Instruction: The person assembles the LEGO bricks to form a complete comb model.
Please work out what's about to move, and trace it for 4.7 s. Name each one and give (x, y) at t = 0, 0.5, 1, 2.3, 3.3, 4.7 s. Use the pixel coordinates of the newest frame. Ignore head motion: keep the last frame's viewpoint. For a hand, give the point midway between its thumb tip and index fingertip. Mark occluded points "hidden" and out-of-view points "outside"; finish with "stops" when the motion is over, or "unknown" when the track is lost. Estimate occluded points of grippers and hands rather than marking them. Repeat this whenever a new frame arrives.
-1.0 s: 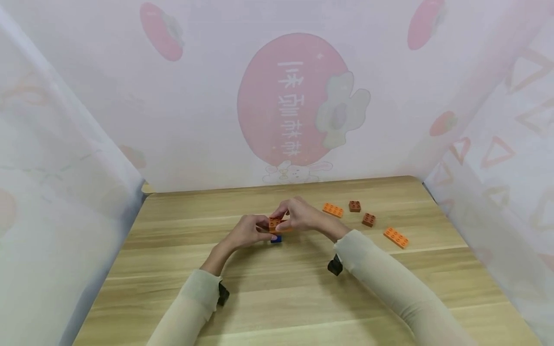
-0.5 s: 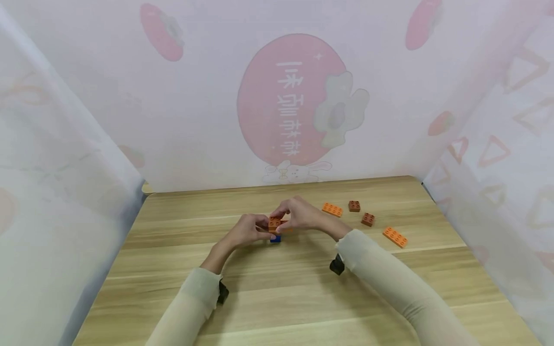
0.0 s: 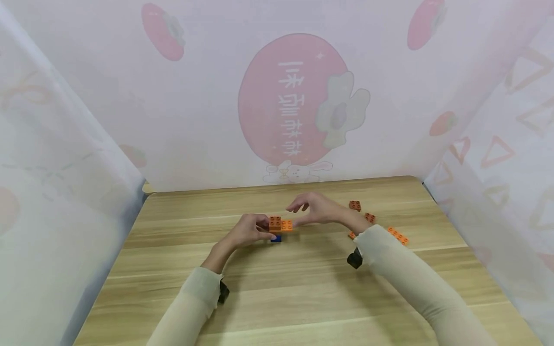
right hand: (280, 218) (297, 215) (311, 211) (320, 210) stops

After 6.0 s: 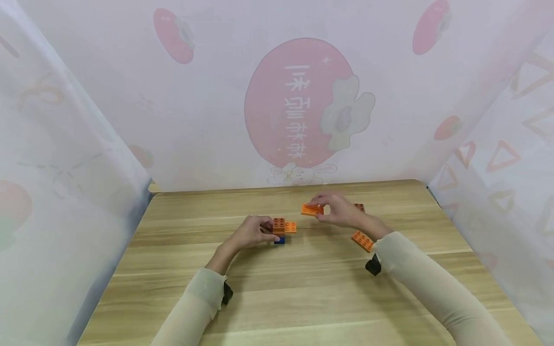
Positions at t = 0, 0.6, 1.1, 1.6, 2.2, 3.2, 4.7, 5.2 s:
flat orange LEGO plate: (313, 210) (299, 213) (290, 217) (286, 219) stops
right hand: (300, 210) (286, 214) (278, 218) (274, 221) stops

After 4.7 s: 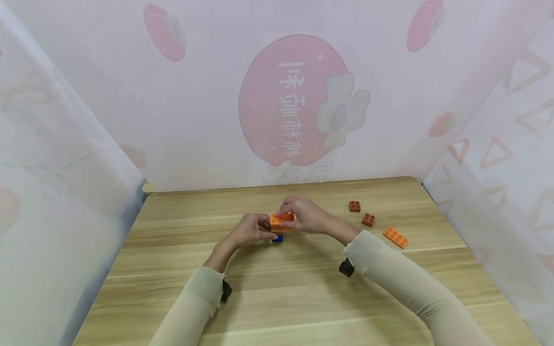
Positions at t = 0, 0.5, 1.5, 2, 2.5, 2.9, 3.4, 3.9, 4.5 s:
right hand: (268, 221) (268, 220) (268, 220) (270, 217) (283, 213) (298, 210) (319, 212) (338, 214) (352, 218)

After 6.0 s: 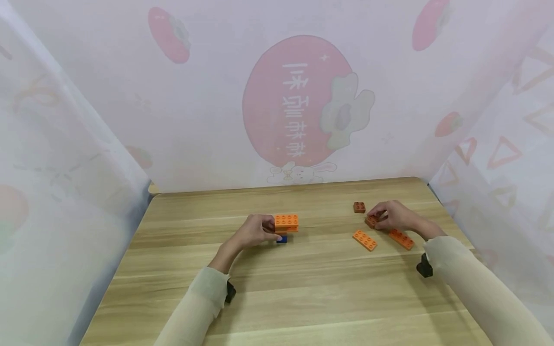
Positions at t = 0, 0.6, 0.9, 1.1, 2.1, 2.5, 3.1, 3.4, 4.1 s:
brown square LEGO brick: (372, 221) (370, 219) (367, 215) (365, 214) (345, 210) (335, 209) (317, 209) (310, 209) (296, 211)
right hand: (360, 221) (357, 219) (354, 216) (352, 215) (332, 210) (322, 210) (305, 209) (297, 209) (284, 211)

